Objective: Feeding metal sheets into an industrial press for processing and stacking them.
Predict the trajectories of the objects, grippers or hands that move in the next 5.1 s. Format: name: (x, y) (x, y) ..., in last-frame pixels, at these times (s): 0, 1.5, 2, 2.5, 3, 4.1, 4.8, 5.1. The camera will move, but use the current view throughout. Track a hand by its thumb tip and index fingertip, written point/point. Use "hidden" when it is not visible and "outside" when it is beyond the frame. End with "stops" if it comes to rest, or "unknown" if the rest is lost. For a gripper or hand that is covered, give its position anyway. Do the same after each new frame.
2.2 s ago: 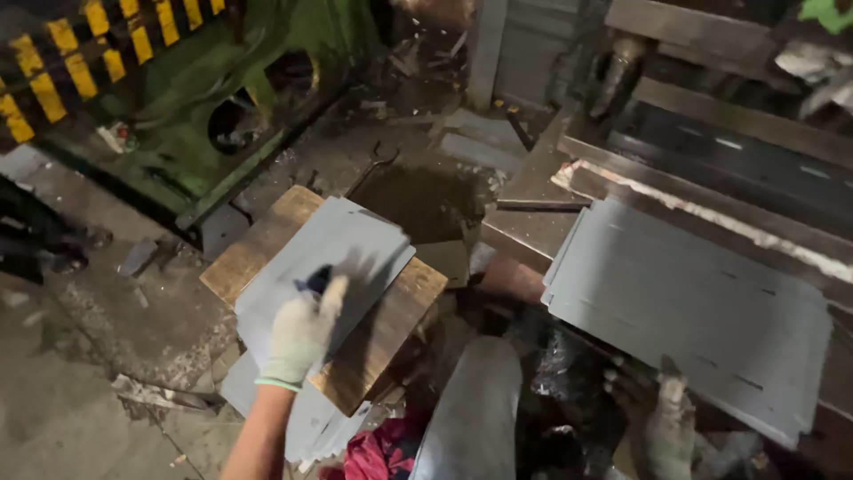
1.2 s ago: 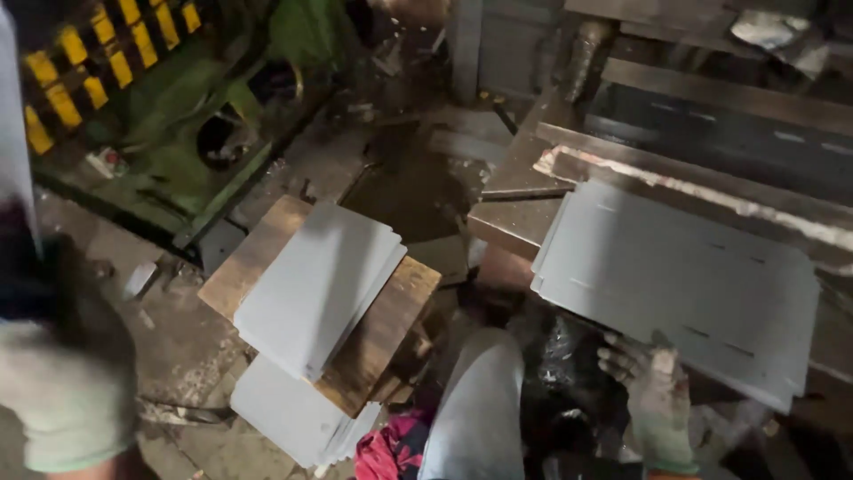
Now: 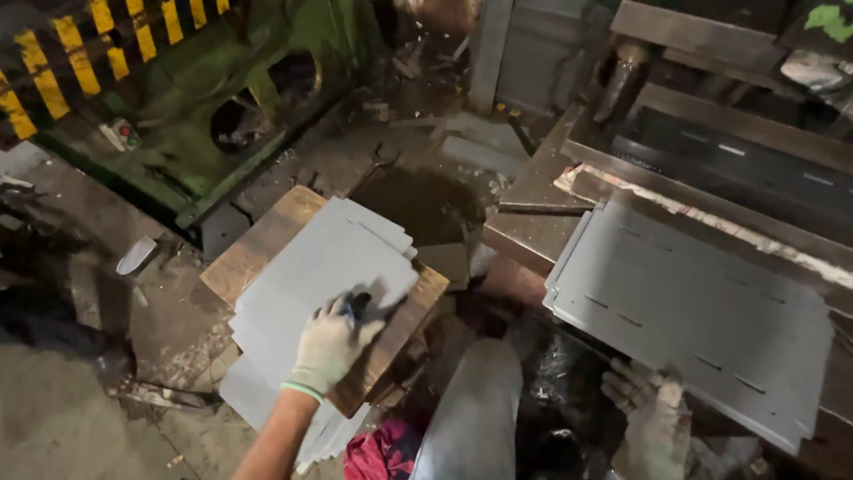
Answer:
grey metal sheet: (324, 293) (324, 304) (322, 308) (322, 281) (331, 279) (337, 306) (333, 321) (333, 340)
left hand: (381, 329)/(353, 304) (375, 344)/(344, 308) (377, 346)/(339, 307) (334, 269)/(294, 246) (357, 257)/(317, 232) (364, 292)/(329, 270) (389, 369)/(357, 320) (353, 368)/(350, 333)
right hand: (688, 408)/(638, 366) (418, 274)/(421, 273) (422, 277)/(427, 273) (460, 285)/(459, 279) (434, 297)/(434, 293) (432, 285)/(437, 285) (438, 303)/(433, 297) (506, 350)/(494, 343)

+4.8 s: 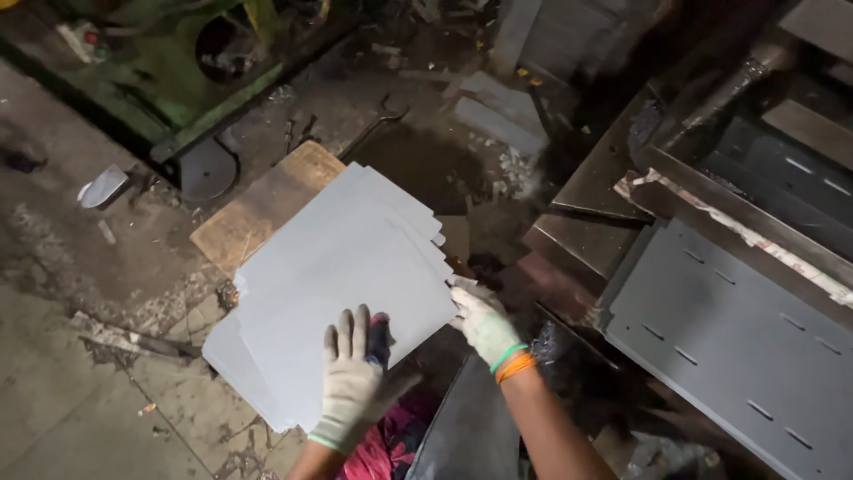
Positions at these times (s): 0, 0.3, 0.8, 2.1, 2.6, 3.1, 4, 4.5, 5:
grey metal sheet: (346, 304) (347, 327) (535, 269) (845, 276) outside (851, 264) (844, 255) (843, 286) (715, 435)
grey metal sheet: hidden hidden hidden (412, 266) (354, 292) (349, 274) (339, 288) (476, 263) outside
left hand: (410, 366)/(379, 309) (365, 358)/(365, 320) (506, 287)/(493, 324) (788, 262)/(756, 259) (481, 323)/(448, 298) (327, 283)/(315, 287) (381, 333)/(374, 298) (415, 325)/(407, 347) (807, 282)/(777, 277)
right hand: (459, 294)/(453, 285) (525, 349)/(511, 339) (554, 442)/(544, 430) (759, 455)/(736, 421) outside outside/(850, 304) (812, 316)/(807, 320) (845, 361)/(822, 336) outside

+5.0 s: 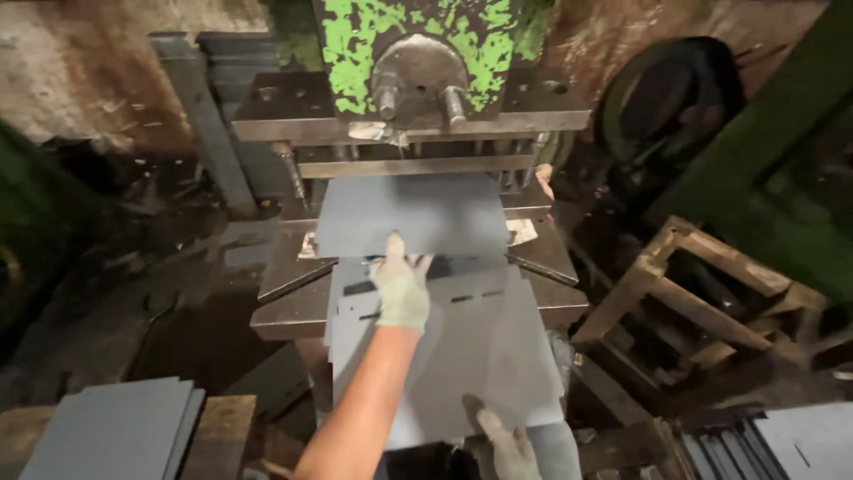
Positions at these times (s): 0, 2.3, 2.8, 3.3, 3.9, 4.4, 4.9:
grey metal sheet: (450, 357) (429, 219) (434, 233) (500, 269) (436, 301) stops
grey metal sheet: (413, 216) hidden (442, 377) (374, 265) (428, 214) (432, 223) (443, 208)
left hand: (395, 238)/(393, 243) (414, 239)/(408, 245) (417, 328)/(411, 337) (341, 310)/(335, 305) (409, 233)/(410, 242) (412, 235)/(416, 241) (264, 354)/(257, 381)

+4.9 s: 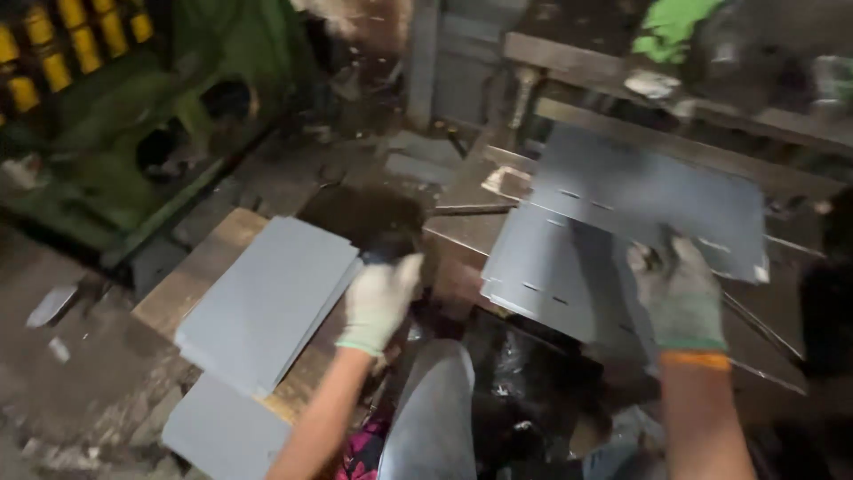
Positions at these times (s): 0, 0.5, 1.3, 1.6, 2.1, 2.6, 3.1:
grey metal sheet: (650, 203) (604, 291) (591, 314) stops
grey metal sheet: (267, 304) (269, 302) (633, 232) (686, 224) (664, 229) stops
grey metal sheet: hidden hidden (343, 279) (343, 279) (343, 279) (272, 321) (260, 326)
left hand: (418, 261)/(401, 280) (315, 331)/(309, 304) (553, 247)/(544, 265) (626, 237)/(623, 244) (617, 232)/(608, 246) (379, 273)/(346, 259) (345, 326)/(311, 307)
right hand: (683, 234)/(669, 227) (635, 351)/(621, 341) (581, 379)/(567, 359) (562, 374)/(555, 370) (577, 391)/(556, 384) (717, 246)/(669, 235) (693, 251)/(680, 243)

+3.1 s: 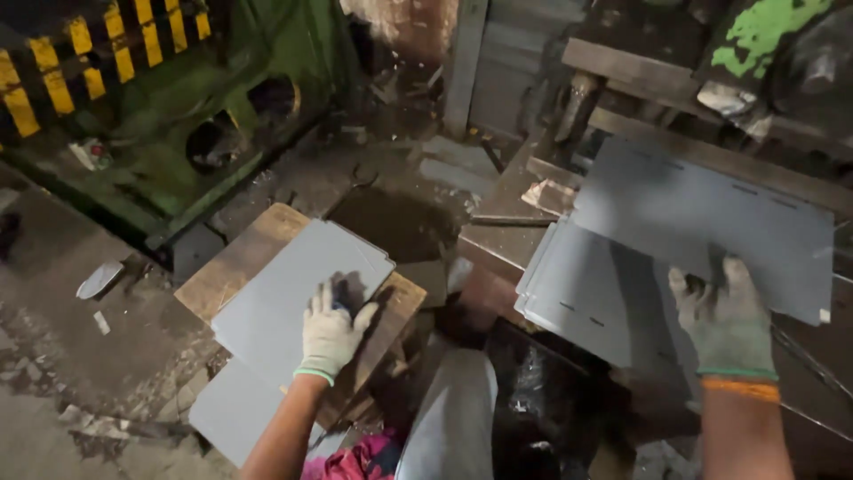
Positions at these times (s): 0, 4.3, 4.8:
left hand: (375, 311)/(343, 291) (71, 262)/(48, 245) (367, 323)/(331, 289)

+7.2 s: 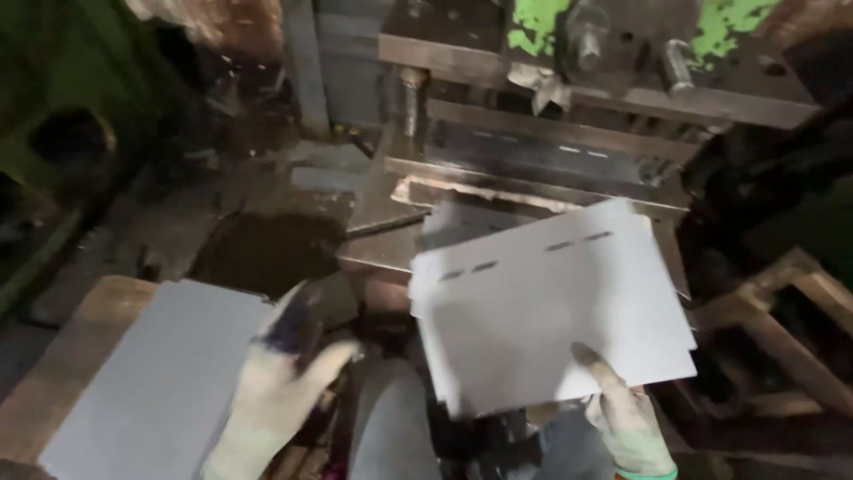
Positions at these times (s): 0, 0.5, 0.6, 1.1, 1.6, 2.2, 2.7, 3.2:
grey metal sheet: (553, 309) (505, 346) (514, 268) (551, 201) (543, 203) (544, 192) (521, 281) (522, 283)
stack of slotted metal sheets: (460, 227) (460, 227) (460, 227) (460, 227) (460, 227) (460, 227) (460, 227) (536, 286)
left hand: (347, 345)/(319, 290) (428, 336)/(433, 345) (450, 277)/(447, 294) (525, 215)/(518, 221) (519, 215)/(517, 227) (463, 283)/(476, 285) (359, 340)/(376, 342) (418, 279)/(430, 289)
right hand: (590, 371)/(588, 351) (646, 349)/(620, 340) (647, 378)/(615, 365) (570, 423)/(545, 410) (558, 416)/(530, 404) (595, 229)/(579, 225) (581, 348)/(576, 329) (664, 364)/(633, 356)

